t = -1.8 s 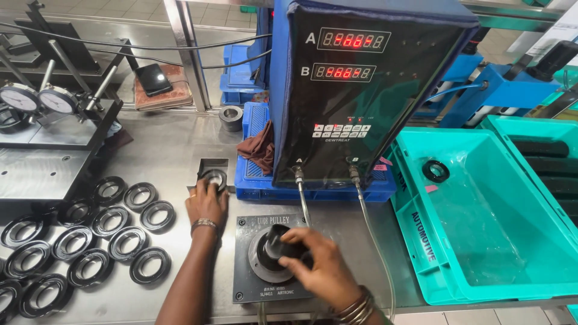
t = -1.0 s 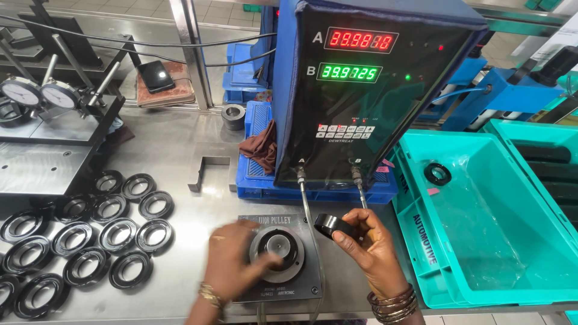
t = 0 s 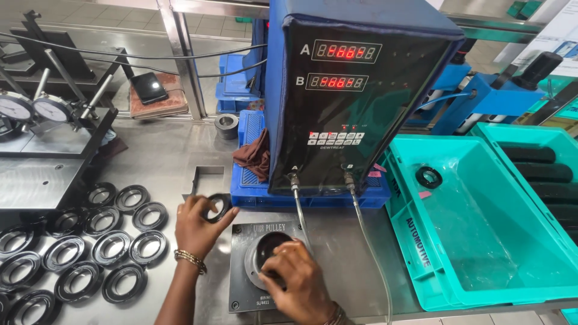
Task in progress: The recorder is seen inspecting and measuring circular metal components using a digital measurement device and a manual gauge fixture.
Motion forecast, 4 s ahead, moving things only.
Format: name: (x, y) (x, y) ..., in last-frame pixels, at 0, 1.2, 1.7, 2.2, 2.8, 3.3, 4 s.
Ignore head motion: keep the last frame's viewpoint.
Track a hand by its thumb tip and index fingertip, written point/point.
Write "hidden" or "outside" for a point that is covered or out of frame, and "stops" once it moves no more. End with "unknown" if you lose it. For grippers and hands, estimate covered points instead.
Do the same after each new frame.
black metal ring: (217, 208) (209, 215) (173, 226) (163, 225) stops
black metal ring: (274, 251) (270, 259) (270, 259) (277, 257) (211, 203) (210, 188) (169, 257)
black metal ring: (429, 177) (429, 177) (429, 178) (434, 187) (476, 160) (291, 246) (272, 253)
left hand: (240, 216)/(216, 215) (224, 219)/(206, 219) (198, 229)/(179, 227) (287, 281)/(287, 238) (230, 210)/(210, 205) (223, 199)/(215, 194) (187, 264)/(165, 256)
right hand: (263, 277)/(270, 267) (430, 160)/(440, 154) (423, 189)/(431, 183) (419, 192)/(437, 180) (466, 152)/(466, 155) (281, 265)/(281, 222) (348, 203)/(347, 190)

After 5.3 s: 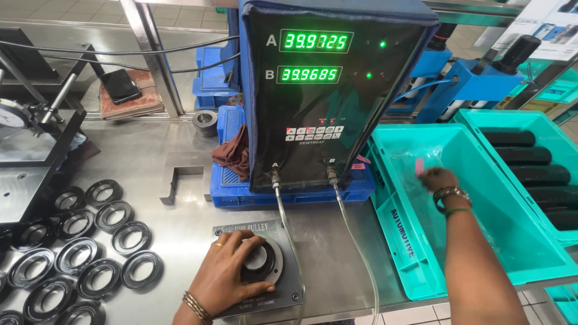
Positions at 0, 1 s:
black metal ring: (256, 260) (167, 224)
left hand: (272, 292)/(266, 237) (187, 232)/(169, 227)
right hand: (416, 174)/(422, 176) (348, 161)/(353, 156)

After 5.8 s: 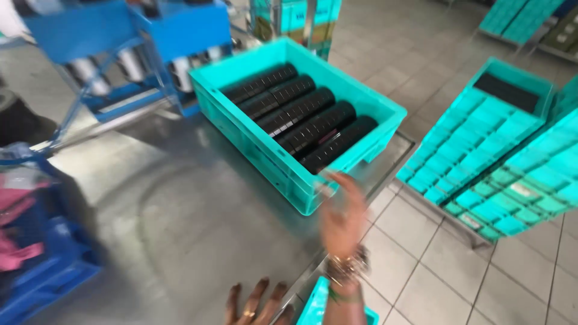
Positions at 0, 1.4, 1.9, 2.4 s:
teal crate of black rings: (296, 117) (202, 202) (209, 195) (213, 193)
right hand: (326, 194)/(333, 174) (259, 218)/(255, 212) (274, 216)/(273, 213) (282, 211)/(285, 210)

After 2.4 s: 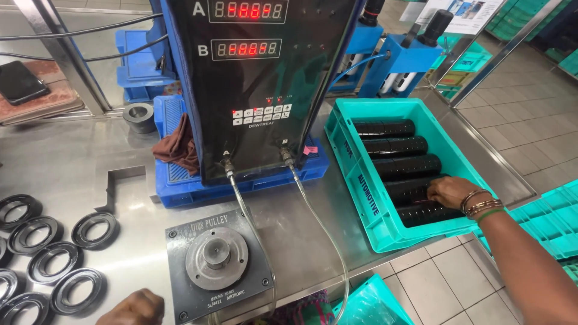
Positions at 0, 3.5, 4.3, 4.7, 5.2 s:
black metal ring: hidden hidden (188, 251) (204, 252) (206, 253)
black metal ring: hidden hidden hidden (260, 212) (280, 211)
black metal ring: hidden hidden hidden (283, 199) (300, 201)
teal crate of black rings: (404, 170) (387, 174) stops
left hand: outside (136, 222)/(116, 205) (141, 260)/(136, 247) (237, 268)/(209, 222) (239, 283)/(216, 224)

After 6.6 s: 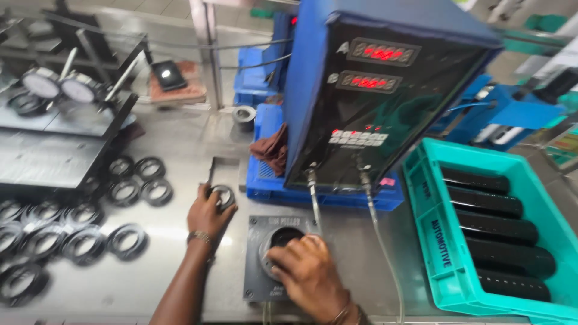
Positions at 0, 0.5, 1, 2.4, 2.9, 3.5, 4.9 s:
black metal ring: (221, 197) (222, 177) (150, 259) stops
black metal ring: (284, 244) (277, 261) (277, 261) (293, 265) (275, 236) (215, 206) (151, 241)
black metal ring: (361, 230) (350, 225) (366, 248) (357, 235) (320, 243) (287, 261) (298, 262)
left hand: (236, 209)/(221, 200) (235, 191)/(228, 183) (246, 284)/(252, 271) (303, 284)/(298, 236) (296, 242)/(268, 235) (230, 217)/(223, 208) (302, 290)/(300, 246)
right hand: (277, 270)/(273, 255) (345, 233)/(354, 216) (361, 246)/(363, 231) (362, 232)/(364, 220) (308, 250)/(316, 237) (434, 225)/(444, 225) (550, 262)/(550, 253)

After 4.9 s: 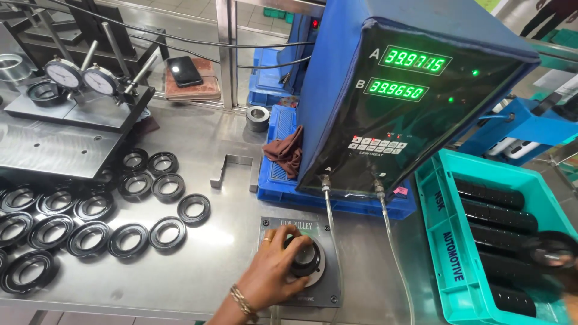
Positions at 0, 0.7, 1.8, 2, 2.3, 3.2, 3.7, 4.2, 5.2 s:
black metal ring: (303, 256) (254, 195) (228, 204) (206, 225) (188, 215) (186, 222) stops
black metal ring: (551, 251) (311, 248) (299, 253) (299, 253) (299, 253) (296, 228) (232, 205) (233, 179) (193, 253)
black metal ring: hidden hidden (355, 239) (363, 241) (366, 244) (335, 243) (298, 250) (299, 257) (301, 261)
black metal ring: hidden hidden (368, 234) (378, 236) (381, 239) (349, 248) (343, 246) (337, 245) (360, 244)
left hand: (307, 283)/(306, 240) (276, 213)/(247, 210) (240, 215)/(222, 202) (223, 229)/(201, 222) (216, 216)/(197, 199) (310, 247)/(287, 225) (249, 215)/(231, 205) (237, 192)/(237, 181) (317, 285)/(300, 235)
right hand: (554, 267)/(554, 258) (303, 261)/(315, 233) (353, 239)/(361, 221) (368, 238)/(373, 223) (371, 243)/(376, 226) (329, 253)/(335, 236) (286, 277)/(280, 266) (327, 251)/(335, 233) (357, 240)/(362, 228)

